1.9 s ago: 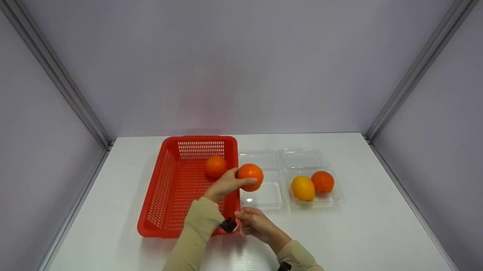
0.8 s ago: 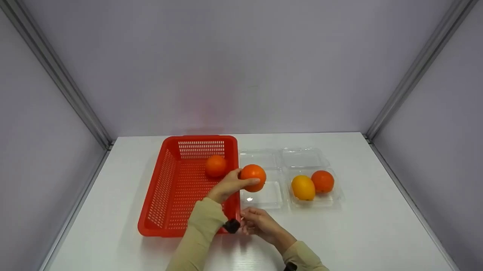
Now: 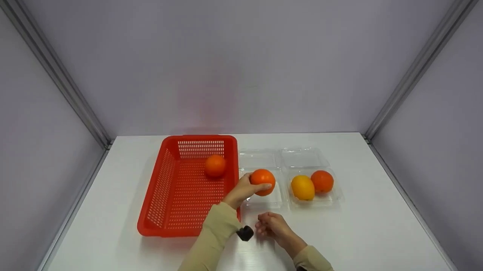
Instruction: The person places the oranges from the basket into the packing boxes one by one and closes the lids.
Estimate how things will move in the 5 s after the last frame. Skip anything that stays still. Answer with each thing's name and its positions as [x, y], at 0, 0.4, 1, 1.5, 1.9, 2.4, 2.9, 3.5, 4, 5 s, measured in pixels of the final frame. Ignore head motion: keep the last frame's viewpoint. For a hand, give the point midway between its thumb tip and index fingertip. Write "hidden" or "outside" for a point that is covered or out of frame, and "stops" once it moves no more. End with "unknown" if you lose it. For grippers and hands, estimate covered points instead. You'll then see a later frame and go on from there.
orange: [263, 182] [266, 183] [272, 184] stops
left hand: [265, 178] [268, 179] [274, 180] [271, 185] [269, 184] [269, 184] [269, 184] [264, 182] [264, 175] [252, 164]
right hand: [257, 215] [261, 218] [264, 219] [264, 220] [265, 221] [265, 222] [264, 223] [263, 222] [257, 221] [238, 222]

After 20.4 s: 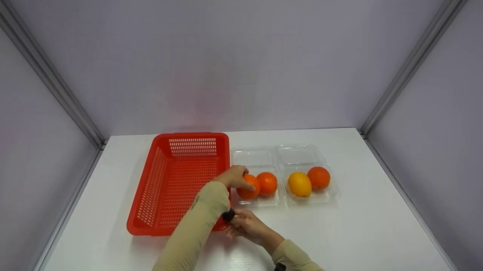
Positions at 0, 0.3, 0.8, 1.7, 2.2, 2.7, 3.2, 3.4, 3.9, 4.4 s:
left hand: [252, 180] [252, 182] [250, 181] [252, 179] [254, 177] [253, 179] [248, 181] [248, 181] [252, 186] [258, 190]
right hand: [226, 218] [227, 219] [226, 218] [227, 217] [229, 217] [230, 216] [230, 217] [233, 216] [245, 211] [259, 205]

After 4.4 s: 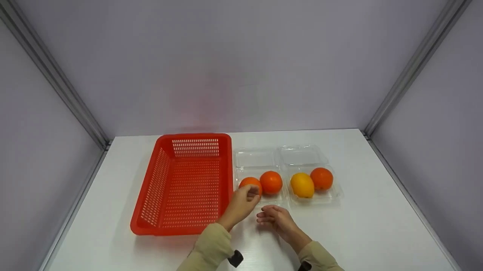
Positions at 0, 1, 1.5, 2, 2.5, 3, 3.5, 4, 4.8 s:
left hand: [260, 191] [255, 203] [245, 203] [246, 203] [246, 206] stops
right hand: [261, 206] [284, 197] [285, 197] [286, 199] [289, 202] [294, 194] [290, 177] [287, 168] [281, 163]

